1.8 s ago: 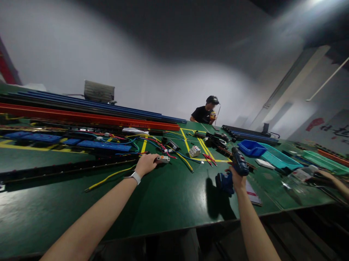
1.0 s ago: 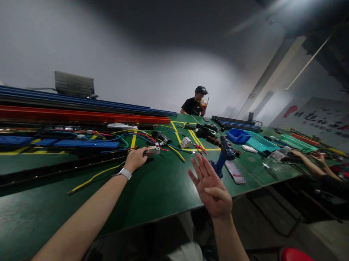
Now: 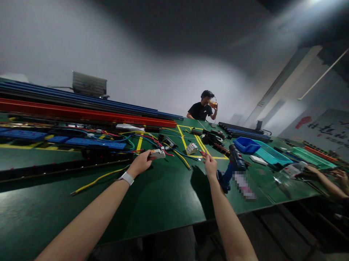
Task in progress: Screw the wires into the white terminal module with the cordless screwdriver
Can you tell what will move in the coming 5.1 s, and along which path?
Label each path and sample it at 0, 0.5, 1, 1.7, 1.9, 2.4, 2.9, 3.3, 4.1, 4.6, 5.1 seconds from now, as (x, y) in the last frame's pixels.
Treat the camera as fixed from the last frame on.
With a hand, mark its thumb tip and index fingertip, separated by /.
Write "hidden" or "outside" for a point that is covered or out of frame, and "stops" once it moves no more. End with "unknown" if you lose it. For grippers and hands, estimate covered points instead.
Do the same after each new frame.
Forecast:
blue cordless screwdriver: (231, 167) (231, 167) (231, 167) (231, 167) (231, 167) (231, 167) (231, 167) (231, 167) (202, 184) (191, 184) (192, 187)
short red wire: (203, 156) (203, 155) (173, 153) (167, 154) (167, 156) (170, 158) (172, 163) stops
left hand: (153, 158)/(154, 155) (153, 156)/(154, 152) (153, 157)/(154, 151) (153, 158)/(155, 153) (154, 159)/(156, 155) (155, 160)/(156, 159) (154, 160)/(156, 158) (154, 161)/(156, 159) (155, 162)/(158, 157) (158, 159)/(158, 157) (165, 160)/(164, 151)
right hand: (206, 154)/(204, 152) (205, 161)/(204, 159) (178, 156)/(174, 154) (169, 157)/(167, 157) (169, 158)/(167, 159) (174, 160)/(173, 154) (236, 180)/(235, 178) (226, 166)/(226, 162) (195, 179)/(194, 176) (182, 179)/(183, 175) (183, 182)/(184, 179)

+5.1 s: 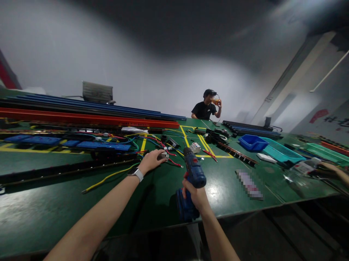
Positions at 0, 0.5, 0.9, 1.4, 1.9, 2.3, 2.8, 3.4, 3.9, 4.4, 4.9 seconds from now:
left hand: (167, 159)/(166, 151) (170, 160)/(164, 153) (170, 159)/(164, 154) (170, 159)/(164, 154) (170, 159)/(169, 153) (171, 158)/(167, 153) (170, 159)/(167, 155) (170, 158)/(167, 157) (168, 161)/(169, 157) stops

